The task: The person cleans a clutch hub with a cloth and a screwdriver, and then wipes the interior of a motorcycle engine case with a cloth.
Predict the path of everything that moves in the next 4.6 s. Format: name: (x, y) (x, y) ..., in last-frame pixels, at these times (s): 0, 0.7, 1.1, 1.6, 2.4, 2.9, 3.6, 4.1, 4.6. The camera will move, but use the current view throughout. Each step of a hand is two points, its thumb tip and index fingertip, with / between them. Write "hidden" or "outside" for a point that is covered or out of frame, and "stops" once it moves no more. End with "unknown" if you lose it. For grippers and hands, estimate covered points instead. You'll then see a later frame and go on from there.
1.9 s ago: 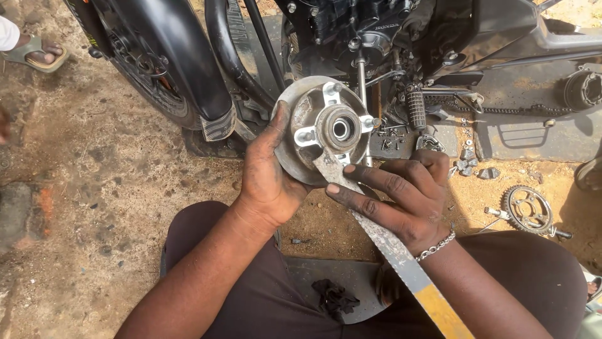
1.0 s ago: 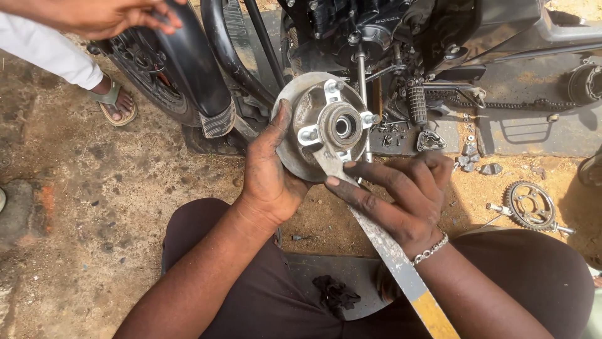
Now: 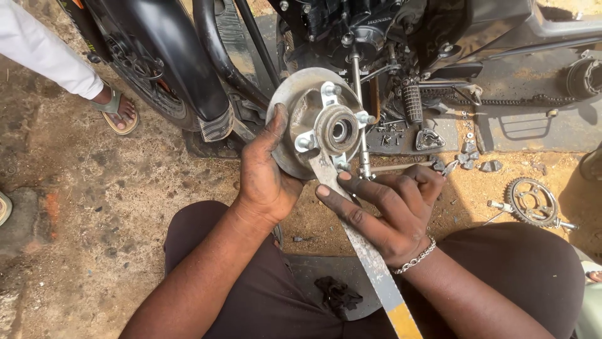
round metal hub with studs: (317, 123) (329, 140) (335, 154) (333, 156) (330, 137) (330, 154) (314, 171) (351, 202) (335, 176)
hacksaw blade with yellow end: (367, 249) (472, 196) (472, 230) (414, 277) (457, 212) (465, 271) (515, 182) (524, 184) (467, 264)
left hand: (274, 109)/(307, 98) (278, 120)/(314, 112) (272, 146)/(320, 128) (282, 171)/(329, 129) (311, 170)/(319, 142) (329, 174)/(327, 164) (287, 162)/(316, 161) (319, 211)/(344, 198) (314, 166)/(333, 166)
right hand: (330, 201)/(323, 185) (411, 179)/(419, 162) (406, 215)/(411, 199) (350, 253)/(366, 220) (351, 183)/(352, 162) (376, 170)/(382, 166) (470, 156)/(470, 158) (484, 159)/(489, 160) (391, 231)/(399, 226)

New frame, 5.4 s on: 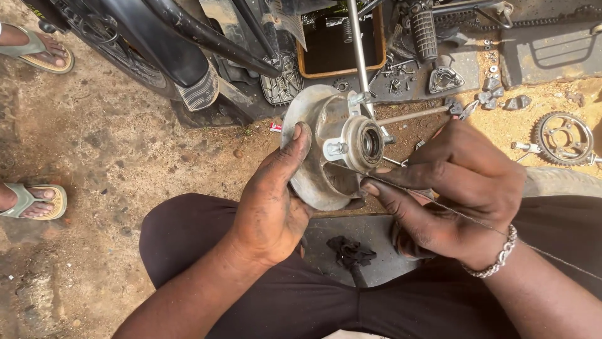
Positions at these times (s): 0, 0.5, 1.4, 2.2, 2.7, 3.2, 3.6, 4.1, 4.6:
round metal hub with studs: (329, 146) (332, 143) (323, 122) (319, 117) (315, 110) (318, 105) (314, 101) (307, 97) (303, 95)
hacksaw blade with yellow end: (470, 219) (465, 229) (472, 239) (462, 258) (471, 244) (465, 225) (469, 218) (464, 198) (465, 184)
left hand: (289, 135)/(324, 123) (290, 132)/(321, 119) (285, 150)/(311, 123) (279, 174)/(293, 131) (285, 162)/(299, 126) (287, 160)/(303, 140) (286, 156)/(301, 131) (276, 151)/(290, 124) (274, 153)/(283, 127)
right hand: (377, 181)/(392, 188) (379, 194)/(384, 172) (372, 193)/(390, 196) (367, 190)/(378, 186) (365, 185)/(371, 175) (351, 180)/(372, 176) (346, 175)/(367, 173) (337, 163)/(371, 166) (344, 167)/(379, 166)

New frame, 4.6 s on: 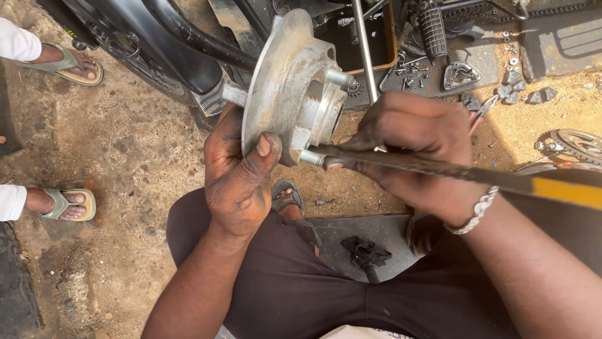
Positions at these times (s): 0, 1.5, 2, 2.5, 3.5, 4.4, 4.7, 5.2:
round metal hub with studs: (293, 89) (226, 112) (255, 71) (275, 62) (276, 73) (297, 83) (298, 84) (271, 67)
hacksaw blade with yellow end: (461, 172) (356, 223) stops
black cloth rag: (366, 252) (357, 199) (356, 136) (378, 158) (368, 99) (307, 139) (316, 129) (373, 145)
left hand: (266, 145)/(277, 121) (203, 118)/(218, 111) (216, 100)/(225, 83) (242, 91)/(241, 72) (237, 79)/(252, 63) (287, 90)/(293, 79) (296, 93)/(298, 84) (231, 86)/(238, 75)
right hand: (337, 159)/(371, 156) (352, 204)/(361, 197) (389, 111)/(385, 98) (377, 161)/(373, 146) (363, 132)/(361, 98) (318, 163)/(297, 127) (322, 161)/(306, 130) (359, 149)/(366, 142)

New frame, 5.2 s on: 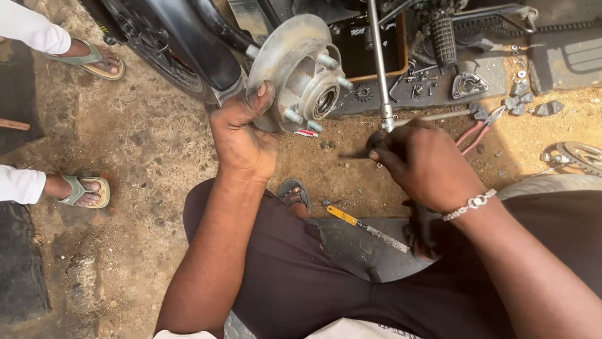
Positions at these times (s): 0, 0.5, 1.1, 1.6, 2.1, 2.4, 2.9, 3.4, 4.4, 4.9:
round metal hub with studs: (295, 73) (266, 73) (302, 63) (325, 76) (304, 77) (303, 71) (322, 191) (335, 261) (335, 249) (336, 239)
black cloth rag: (388, 151) (366, 194) (336, 138) (338, 172) (362, 158) (501, 112) (517, 120) (540, 126) (401, 93) (333, 55)
left hand: (258, 90)/(264, 80) (202, 82)/(246, 53) (273, 99)/(283, 72) (303, 106)/(313, 96) (282, 82)/(292, 78) (279, 74)/(291, 71) (330, 191)/(322, 181) (352, 262)/(343, 250) (341, 238)/(337, 231) (283, 91)/(371, 64)
right hand: (374, 154)/(381, 148) (362, 188)/(334, 171) (344, 164)/(337, 123) (329, 167)/(305, 131) (372, 155)/(355, 117) (549, 35)/(513, 63) (515, 96)/(524, 85) outside/(588, 44) (432, 98)/(434, 32) (338, 82)/(346, 50)

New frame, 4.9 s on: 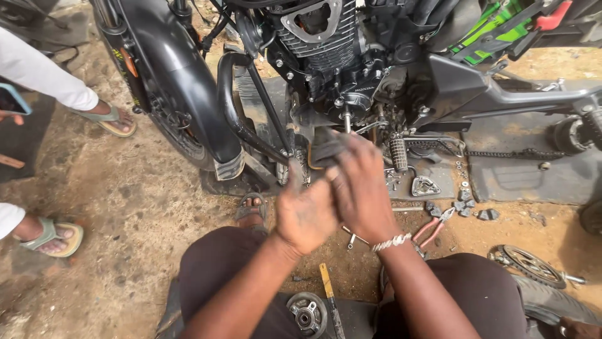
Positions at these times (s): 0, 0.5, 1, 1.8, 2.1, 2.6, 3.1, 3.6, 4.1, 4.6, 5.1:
black cloth rag: (329, 149) (339, 153) (330, 173) (340, 190) (304, 271) (310, 192) (308, 189) (315, 239) (365, 250) (411, 236) (429, 168)
ribbed silver engine cover: (293, 159) (293, 159) (293, 159) (293, 159) (293, 159) (293, 159) (293, 159) (298, 207) (302, 201) (322, 235) (311, 229)
left hand: (294, 164)/(352, 157) (294, 165)/(348, 161) (332, 167)/(332, 144) (344, 220)/(353, 220) (272, 278)/(270, 267) (316, 290)/(315, 271) (316, 282)/(319, 271) (277, 255)/(290, 254) (271, 195)/(303, 189) (284, 230)/(336, 230) (262, 201)/(316, 197)
right hand: (330, 165)/(337, 147) (346, 160)/(355, 138) (356, 165)/(330, 166) (352, 165)/(351, 169) (303, 276)/(302, 269) (311, 178)/(316, 178) (311, 177)/(316, 179) (316, 220)/(317, 223) (359, 233)/(347, 222) (390, 220)/(373, 207) (438, 161)/(424, 142)

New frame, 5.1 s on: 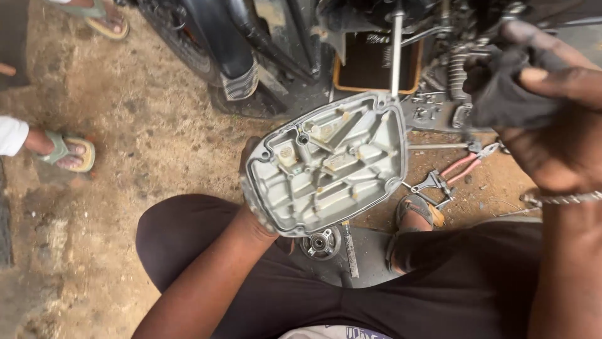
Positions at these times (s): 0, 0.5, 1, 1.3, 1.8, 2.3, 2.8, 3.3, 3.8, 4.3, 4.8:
black cloth rag: (513, 89) (499, 109) (428, 134) (445, 133) (423, 127) (421, 146) (379, 178) (376, 224) (382, 180) (360, 205) (333, 233)
ribbed silver engine cover: (325, 164) (330, 181) (342, 200) (335, 191) (348, 213) (327, 190) (310, 156) (274, 154) (299, 145) (298, 142) (294, 136)
left hand: (262, 129)/(334, 126) (266, 134)/(350, 137) (286, 168)/(357, 164) (278, 176)/(330, 171) (286, 173)/(360, 178) (272, 180)/(343, 158) (260, 189)/(318, 138) (222, 157)/(297, 122) (249, 162)/(293, 123) (280, 183)/(300, 128) (300, 196)/(279, 125)
right hand: (534, 79)/(514, 46) (494, 98)/(507, 64) (393, 131)/(408, 119) (409, 143)/(421, 133) (389, 140)/(406, 122) (388, 146)/(411, 138) (355, 174)/(375, 169) (355, 246)/(362, 233) (360, 173)/(372, 164) (343, 194)/(351, 189) (324, 223)/(335, 215)

